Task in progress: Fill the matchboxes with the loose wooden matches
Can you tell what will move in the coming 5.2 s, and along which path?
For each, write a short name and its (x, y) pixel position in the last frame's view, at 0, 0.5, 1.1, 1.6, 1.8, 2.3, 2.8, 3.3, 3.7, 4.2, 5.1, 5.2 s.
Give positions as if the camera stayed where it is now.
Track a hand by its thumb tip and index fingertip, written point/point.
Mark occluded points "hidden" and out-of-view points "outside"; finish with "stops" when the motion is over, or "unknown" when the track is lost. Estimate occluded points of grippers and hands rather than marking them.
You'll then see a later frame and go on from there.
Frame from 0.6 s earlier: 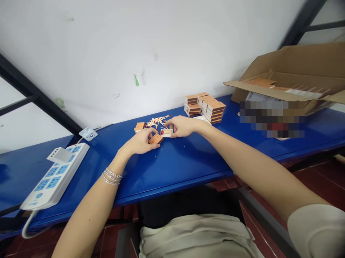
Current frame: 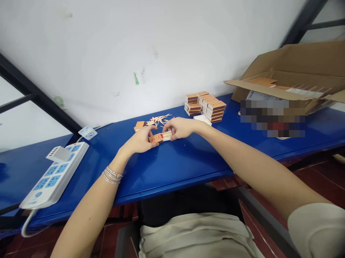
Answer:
orange matchbox sleeve: (156, 138) (156, 137) (156, 136) (156, 136) (156, 135) (157, 136) (162, 137) (160, 137) (159, 137) (159, 136) (194, 101) (193, 101)
left hand: (159, 144)/(158, 130) (159, 145)/(157, 131) (159, 144)/(157, 131) (160, 143)/(157, 130) (160, 142)/(157, 130) (162, 143)/(158, 131) (166, 144)/(162, 132) (164, 144)/(162, 132) (163, 144)/(161, 132) (163, 142)/(159, 132) (157, 130)/(152, 122) (154, 128)/(150, 122)
right hand: (173, 141)/(164, 134) (172, 142)/(165, 135) (174, 138)/(165, 134) (175, 138)/(164, 134) (173, 138)/(164, 134) (165, 136)/(164, 135) (169, 137)/(168, 134) (167, 134)/(162, 133) (164, 134)/(157, 133) (166, 139)/(157, 132) (200, 102)/(199, 97) (199, 102)/(199, 98)

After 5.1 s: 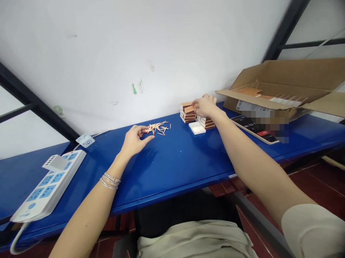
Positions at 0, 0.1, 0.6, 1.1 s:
left hand: (154, 137)/(150, 130) (152, 135)/(148, 129) (134, 133)/(134, 127) (140, 137)/(137, 130)
right hand: (195, 110)/(193, 106) (194, 110)/(194, 107) (184, 109)/(180, 107) (169, 128)/(165, 125)

